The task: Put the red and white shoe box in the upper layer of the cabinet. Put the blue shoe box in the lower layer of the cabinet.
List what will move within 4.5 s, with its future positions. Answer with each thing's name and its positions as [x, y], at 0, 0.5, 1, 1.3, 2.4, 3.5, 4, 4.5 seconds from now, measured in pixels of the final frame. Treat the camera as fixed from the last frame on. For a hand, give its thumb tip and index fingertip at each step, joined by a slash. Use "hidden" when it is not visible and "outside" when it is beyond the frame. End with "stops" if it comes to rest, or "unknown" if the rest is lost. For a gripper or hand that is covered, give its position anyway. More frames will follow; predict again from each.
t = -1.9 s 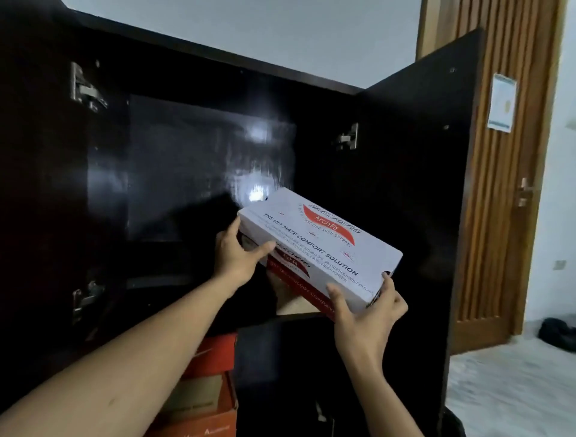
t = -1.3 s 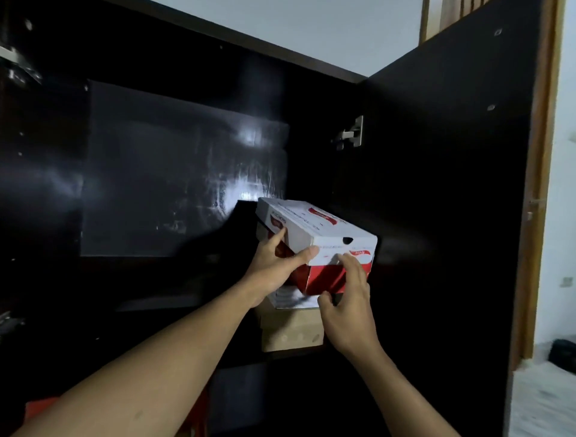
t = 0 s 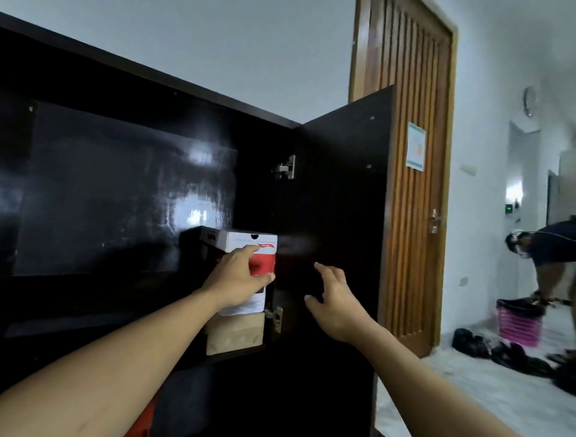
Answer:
left hand: [274, 275]/[259, 245] [457, 407]/[415, 349] outside outside unknown
right hand: [305, 293]/[318, 259] [532, 436]/[534, 381] outside outside unknown

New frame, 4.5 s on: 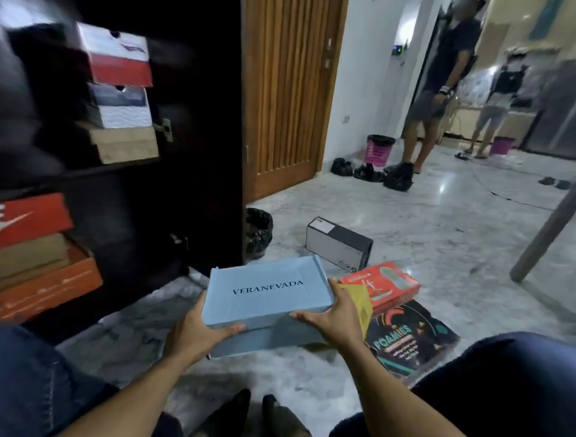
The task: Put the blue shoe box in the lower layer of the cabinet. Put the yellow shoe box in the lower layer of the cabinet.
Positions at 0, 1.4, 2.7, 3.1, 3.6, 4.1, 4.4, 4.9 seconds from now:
light blue Veranevada shoe box: [268, 305] outside outside stops
yellow Lace Lynelle shoe box: [357, 305] [357, 305] [357, 305] [357, 305] [357, 305] [330, 298] [325, 298] [321, 296]
left hand: [245, 325]/[223, 286] outside [38, 175]/outside [212, 188]/[191, 166] [346, 243]/[332, 225] [334, 303]/[317, 287] [312, 318]/[288, 301] [303, 318]/[268, 292]
right hand: [290, 312]/[320, 281] [11, 152]/[41, 143] [83, 192]/[99, 163] [240, 198]/[256, 174] [375, 237]/[394, 217] [362, 320]/[382, 304] [331, 321]/[362, 300] [329, 309]/[361, 293]

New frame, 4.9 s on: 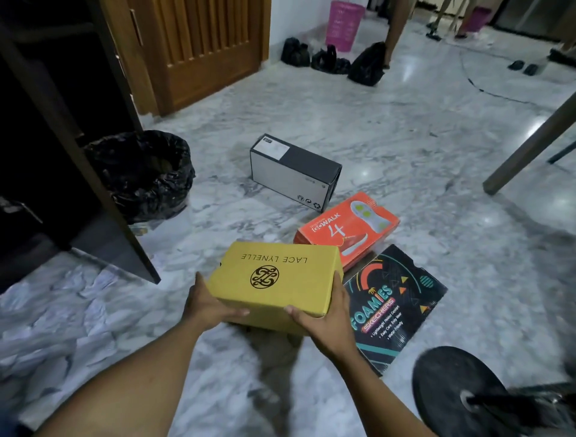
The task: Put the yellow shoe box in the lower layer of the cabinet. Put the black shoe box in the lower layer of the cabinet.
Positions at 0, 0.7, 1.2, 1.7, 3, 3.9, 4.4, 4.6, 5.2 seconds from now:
yellow Lace Lynelle shoe box: [275, 285] [221, 377] outside hidden hidden hidden hidden hidden hidden
black patterned Foamies shoe box: [389, 306] [389, 306] [389, 306] [389, 306] [389, 306] [389, 306] [389, 306] [389, 306] [401, 314]
left hand: [251, 312]/[196, 271] [176, 415]/[158, 359] outside unknown
right hand: [287, 312]/[334, 267] [264, 411]/[309, 323] outside/[25, 354] unknown

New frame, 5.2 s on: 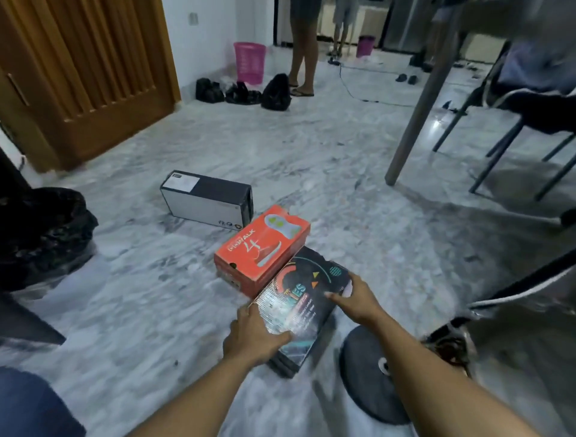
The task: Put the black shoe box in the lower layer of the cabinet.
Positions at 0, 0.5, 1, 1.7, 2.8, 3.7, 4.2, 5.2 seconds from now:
black patterned Foamies shoe box: [300, 305] [293, 301] [264, 324] [247, 343] outside hidden hidden hidden
left hand: [295, 332]/[262, 304] [307, 358]/[260, 311] [236, 377]/[206, 323] [216, 399]/[177, 335] outside unknown
right hand: [333, 298]/[342, 276] [312, 277]/[336, 266] [303, 332]/[327, 314] [275, 386]/[303, 326] outside/[33, 355] unknown

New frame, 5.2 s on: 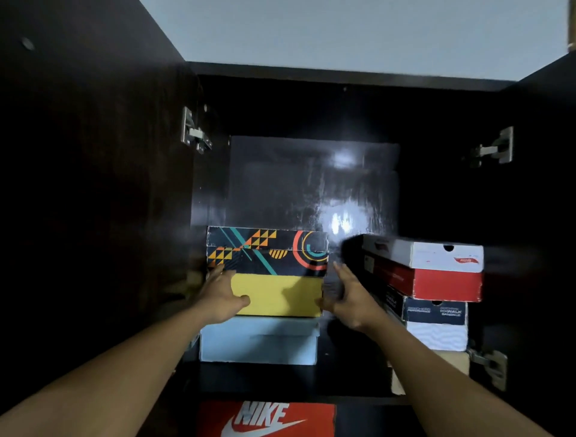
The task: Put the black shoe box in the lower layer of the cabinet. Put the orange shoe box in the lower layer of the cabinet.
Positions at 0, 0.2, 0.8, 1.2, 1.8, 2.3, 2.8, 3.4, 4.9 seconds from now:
left hand: [249, 296]/[233, 267] [272, 306]/[253, 268] outside unknown
right hand: [316, 302]/[334, 263] [353, 312]/[372, 263] outside unknown

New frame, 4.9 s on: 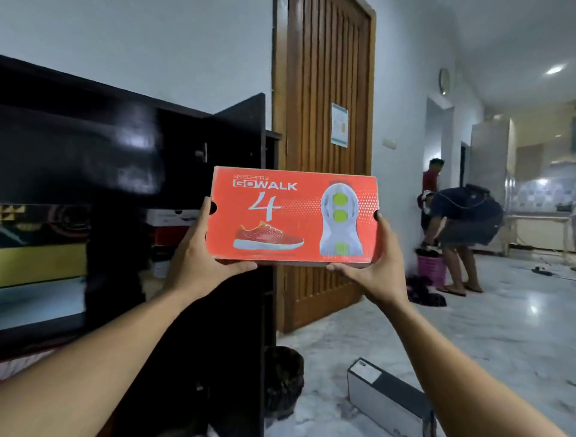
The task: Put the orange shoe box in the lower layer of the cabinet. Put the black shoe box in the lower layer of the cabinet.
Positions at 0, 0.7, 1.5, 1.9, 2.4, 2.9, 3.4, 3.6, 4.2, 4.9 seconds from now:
orange GoWalk shoe box: [292, 217] [62, 179] [15, 184] [10, 181] [10, 181] [10, 181] [10, 181] hidden hidden hidden
left hand: [256, 267]/[205, 195] [1, 219]/outside outside outside outside [129, 232]/[115, 206] [303, 260]/[290, 238] [349, 293]/[337, 272] [367, 376]/[358, 364] [361, 375]/[349, 364]
right hand: [331, 265]/[373, 214] [116, 207]/[149, 186] [69, 207]/[85, 180] [58, 221]/[73, 197] [73, 214]/[96, 188] [175, 222]/[191, 194] [330, 267]/[346, 242] [383, 303]/[400, 282] [414, 399]/[419, 390] [410, 407]/[426, 387]

